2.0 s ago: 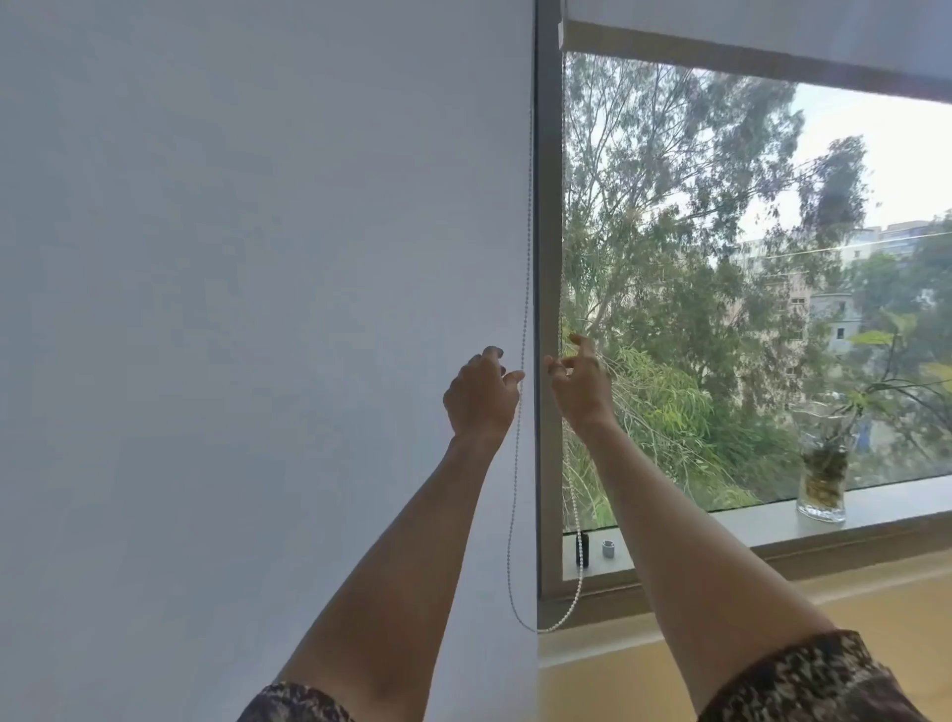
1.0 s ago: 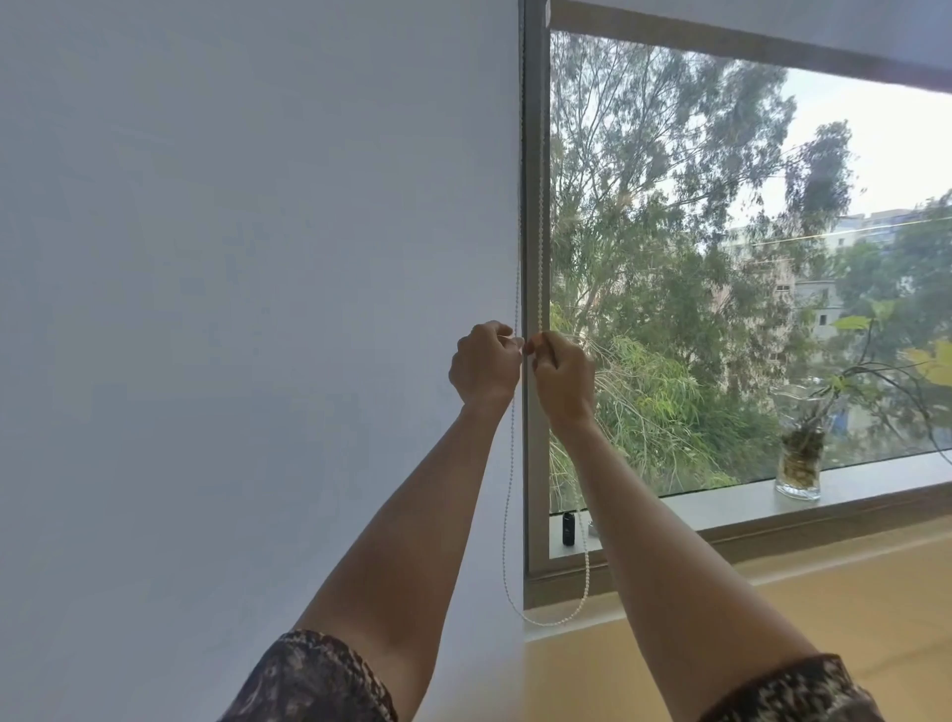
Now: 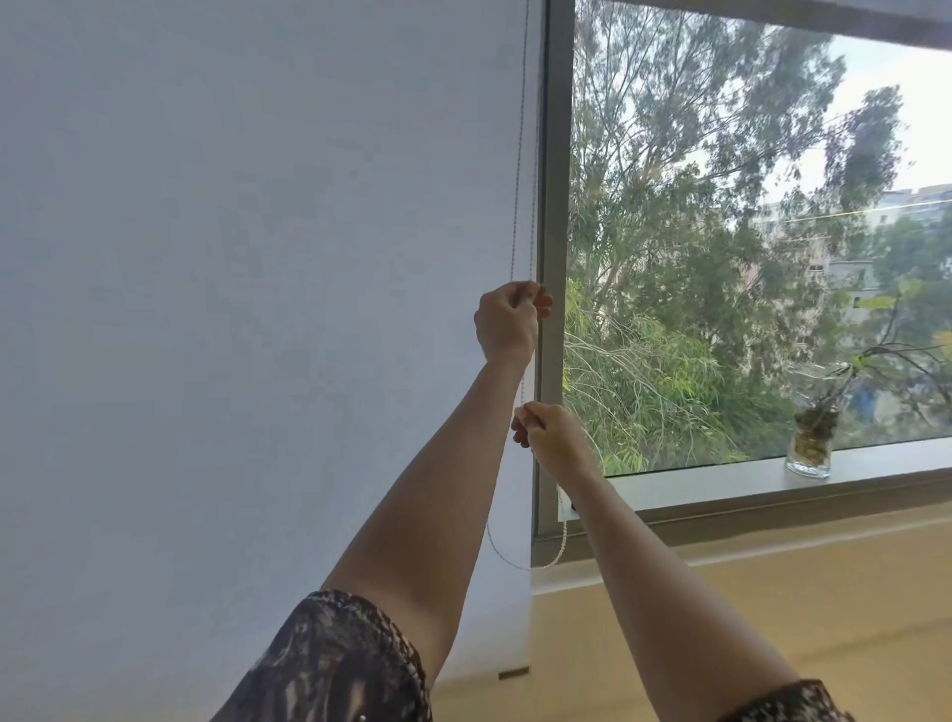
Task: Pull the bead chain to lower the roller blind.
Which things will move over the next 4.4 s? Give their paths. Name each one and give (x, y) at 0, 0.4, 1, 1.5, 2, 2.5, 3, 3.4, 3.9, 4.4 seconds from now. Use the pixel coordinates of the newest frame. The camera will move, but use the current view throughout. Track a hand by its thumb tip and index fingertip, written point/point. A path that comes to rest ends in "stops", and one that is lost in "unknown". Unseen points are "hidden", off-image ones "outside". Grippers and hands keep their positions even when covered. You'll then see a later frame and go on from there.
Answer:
white bead chain: (525, 372) (512, 287) (531, 338) (536, 368) (527, 375) (515, 331) (520, 362) (543, 392) (526, 381) (523, 315)
white roller blind: (268, 342) (244, 339) (203, 335) (193, 325) (183, 289) (131, 263) (60, 249) (21, 207) (91, 155) (90, 116)
left hand: (531, 287)/(545, 292) (505, 311)/(523, 315) (525, 386)/(542, 396) (513, 322)/(520, 327) (530, 310)/(548, 312) (510, 378)/(538, 381) (510, 447)/(533, 451) (503, 387)/(502, 384) (527, 284)/(547, 292) (511, 366)/(537, 370)
right hand: (526, 413)/(515, 435) (551, 346)/(542, 337) (533, 254)/(516, 262) (542, 331)/(522, 340) (537, 419)/(519, 432) (571, 364)/(552, 364) (532, 255)/(506, 258) (543, 356)/(520, 364) (539, 471)/(516, 483) (565, 400)/(547, 391)

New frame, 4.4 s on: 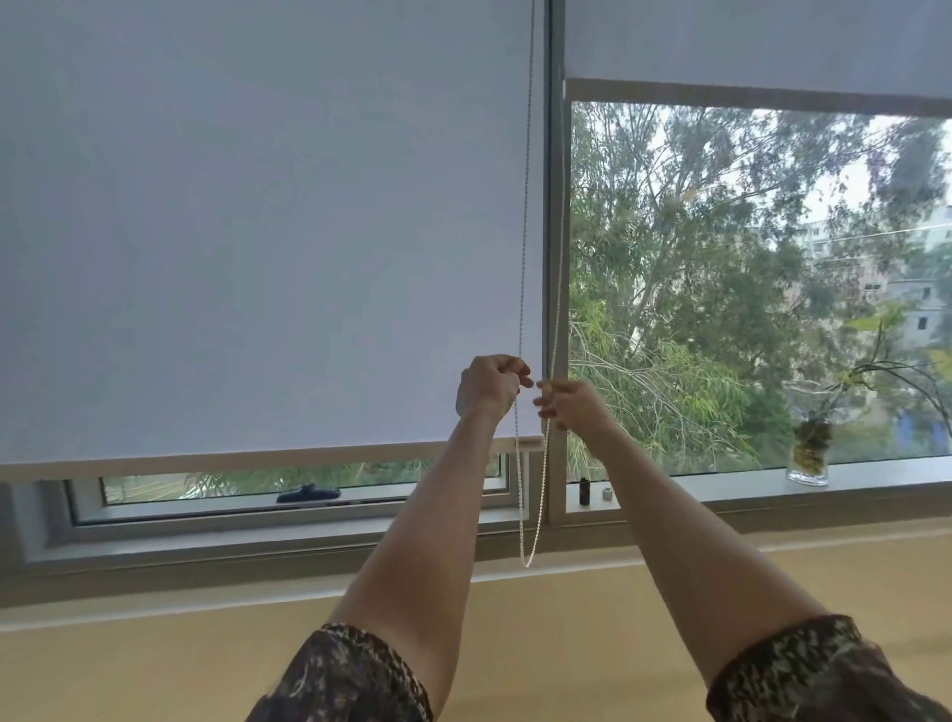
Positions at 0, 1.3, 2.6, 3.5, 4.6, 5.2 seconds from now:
white bead chain: (521, 335) (517, 389) (524, 394) (530, 380) (535, 364) (533, 344)
white roller blind: (271, 228) (289, 196) (292, 166) (299, 111) (366, 32) hidden
left hand: (511, 371)/(530, 374) (525, 312)/(526, 314) (519, 452)/(527, 460) (528, 381)/(539, 369) (536, 311)/(535, 312) (531, 382)/(541, 377)
right hand: (550, 396)/(539, 390) (522, 455)/(511, 468) (526, 366)/(515, 372) (540, 473)/(526, 466) (523, 441)/(520, 444) (554, 337)/(541, 356)

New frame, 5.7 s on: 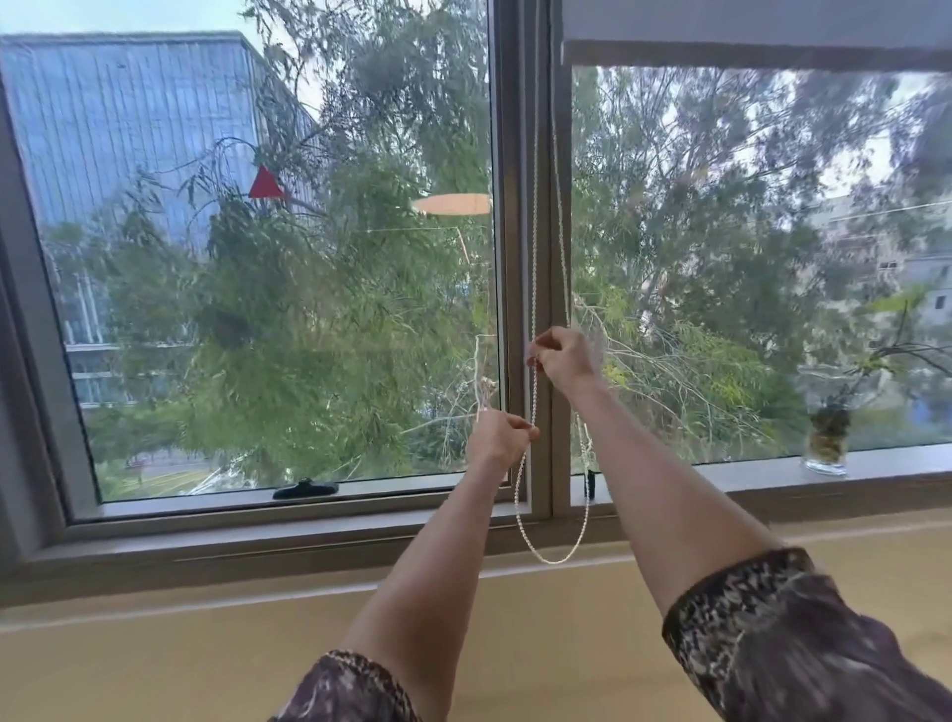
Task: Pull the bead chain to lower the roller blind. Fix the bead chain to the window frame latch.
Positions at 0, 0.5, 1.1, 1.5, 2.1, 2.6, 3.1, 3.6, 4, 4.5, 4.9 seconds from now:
white bead chain: (534, 380) (537, 364) (534, 350) (535, 355) (515, 281) (519, 220) (535, 241) (535, 250) (542, 322) (548, 350) (562, 360)
left hand: (533, 430)/(537, 432) (547, 313)/(552, 318) (536, 410)/(545, 411) (536, 409)/(542, 412) (523, 232)/(526, 239) (516, 257)/(530, 249) (532, 342)/(551, 339) (537, 302)/(544, 303) (537, 374)/(537, 369) (544, 448)/(542, 441) (561, 490)/(555, 482)
right hand: (530, 348)/(531, 350) (539, 444)/(537, 446) (550, 348)/(543, 366) (536, 313)/(530, 316) (511, 374)/(501, 381) (524, 376)/(519, 372) (534, 270)/(531, 275) (537, 295)/(533, 295) (539, 360)/(539, 357) (544, 434)/(546, 430) (555, 478)/(558, 475)

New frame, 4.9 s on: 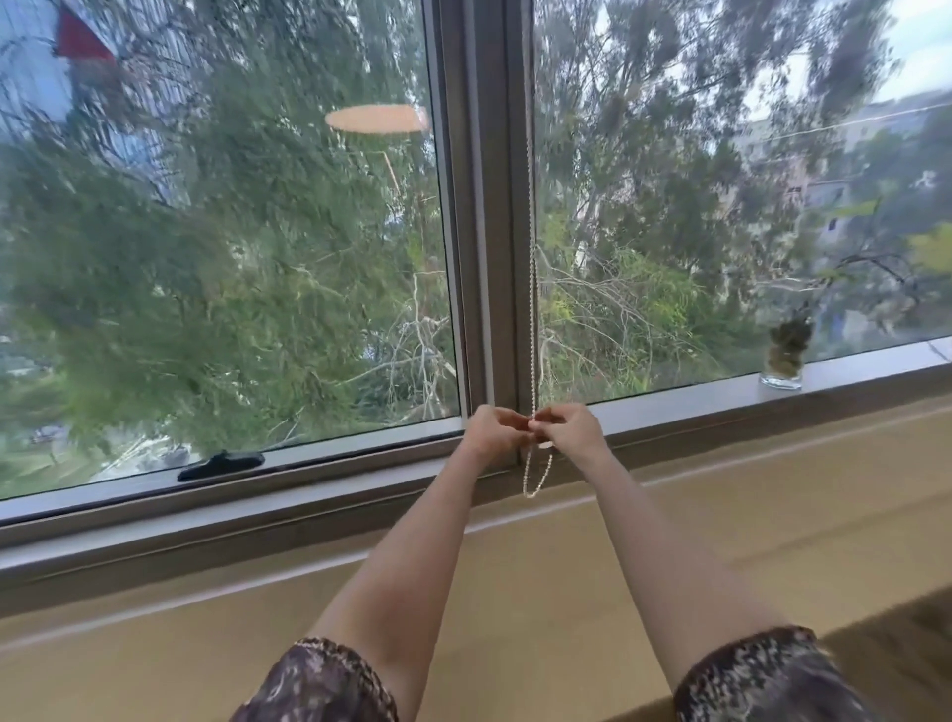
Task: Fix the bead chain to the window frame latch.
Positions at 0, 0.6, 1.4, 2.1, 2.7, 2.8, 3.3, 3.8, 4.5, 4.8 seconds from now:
white bead chain: (533, 283) (532, 324) (517, 342) (516, 352) (508, 360) (506, 366) (508, 390) (514, 391) (526, 374) (521, 371)
small clear plastic chain clip: (587, 421) (587, 421) (584, 418) (585, 418) (559, 456) (547, 465) (530, 492) (526, 500) (537, 489) (535, 479)
left hand: (539, 440)/(529, 430) (558, 453)/(549, 457) (544, 451)/(544, 449) (540, 457)/(537, 455) (525, 476)/(520, 475) (524, 482)/(519, 481) (520, 501)/(517, 499) (534, 515)/(525, 502) (541, 496)/(533, 490) (541, 488)/(536, 483)
right hand: (531, 426)/(533, 422) (554, 453)/(548, 448) (586, 423)/(590, 414) (585, 424)/(584, 418) (556, 467)/(555, 454) (546, 475)/(544, 462) (533, 499)/(524, 490) (537, 509)/(524, 484) (555, 489)/(546, 483) (566, 458)/(566, 454)

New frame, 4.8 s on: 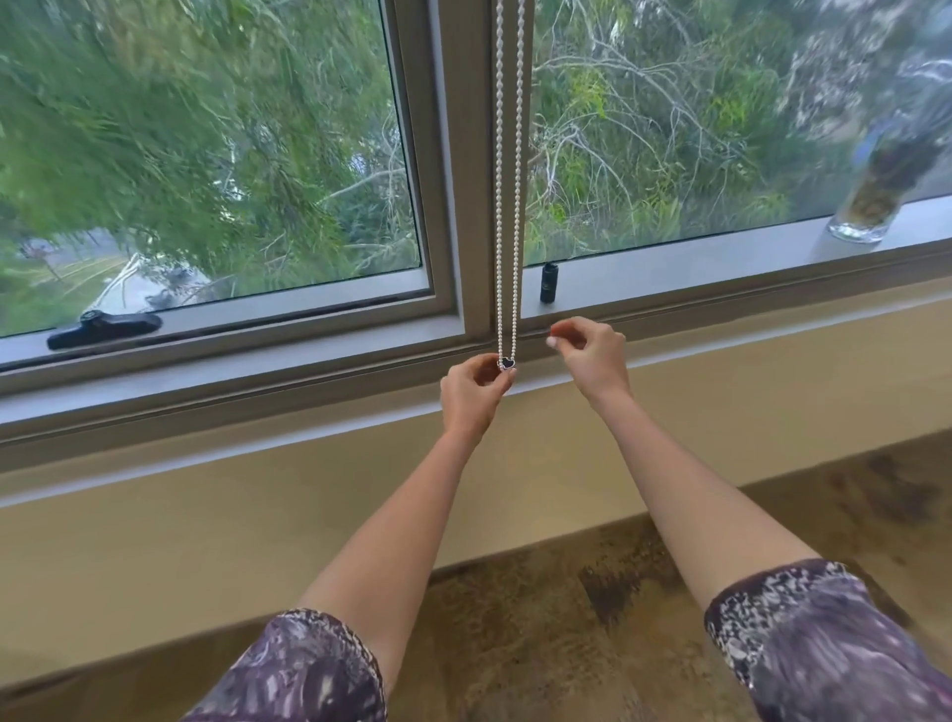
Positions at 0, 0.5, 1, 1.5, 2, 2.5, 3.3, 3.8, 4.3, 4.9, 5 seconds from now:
white bead chain: (500, 208) (490, 195) (480, 209) (462, 228) (464, 257) (473, 271) (477, 272) (455, 270) (463, 272) (464, 246) (456, 237)
small clear plastic chain clip: (507, 365) (502, 351) (491, 351) (472, 385) (470, 416) (474, 423) (484, 419) (482, 401) (476, 411) (465, 410) (462, 410)
black cylindrical chain weight: (549, 283) (549, 279) (547, 298) (508, 403) (487, 435) (486, 445) (495, 449) (497, 429) (478, 446) (464, 439) (459, 442)
left hand: (515, 374)/(509, 366) (509, 359)/(506, 351) (498, 357)/(490, 349) (480, 393)/(477, 384) (472, 427)/(463, 410) (474, 438)/(475, 422) (488, 431)/(493, 423) (493, 411)/(488, 406) (479, 420)/(482, 414) (480, 422)/(475, 412) (478, 423)/(472, 411)
right hand: (552, 339)/(552, 332) (542, 289)/(564, 274) (534, 308)/(540, 295) (494, 423)/(494, 403) (463, 451)/(465, 437) (467, 456)/(461, 444) (482, 453)/(481, 437) (482, 434)/(479, 417) (469, 442)/(465, 428) (477, 422)/(479, 408) (480, 402)/(485, 384)

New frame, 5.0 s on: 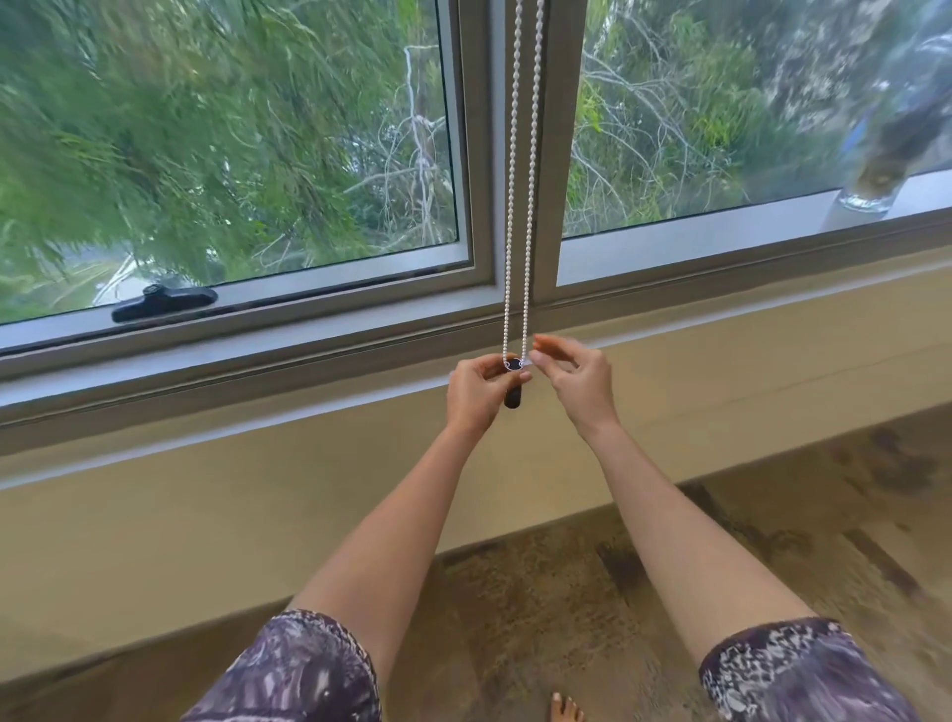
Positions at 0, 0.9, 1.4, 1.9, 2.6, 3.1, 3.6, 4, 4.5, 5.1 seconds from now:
white bead chain: (510, 201) (528, 174) (533, 182) (517, 173) (546, 138) (530, 142) (502, 129) (492, 130) (502, 125) (530, 143)
small clear plastic chain clip: (515, 365) (501, 366) (510, 363) (518, 361) (534, 354) (529, 348) (510, 357) (501, 357) (513, 361) (513, 358)
black cylindrical chain weight: (513, 395) (500, 395) (508, 394) (517, 382) (532, 377) (527, 370) (510, 380) (499, 380) stops
left hand: (531, 376)/(523, 367) (519, 375)/(508, 371) (524, 370)/(516, 366) (512, 319)/(510, 310) (536, 198)/(545, 205) (521, 237)/(532, 238) (496, 274)/(505, 276) (486, 259)/(500, 262) (500, 238)/(505, 240) (523, 270)/(525, 266)
right hand: (534, 355)/(536, 340) (520, 269)/(518, 276) (522, 326)/(519, 331) (533, 312)/(528, 314) (540, 306)/(534, 306) (546, 280)/(541, 280) (537, 250)/(535, 252) (526, 273)/(524, 276) (532, 327)/(526, 333) (534, 365)/(526, 368)

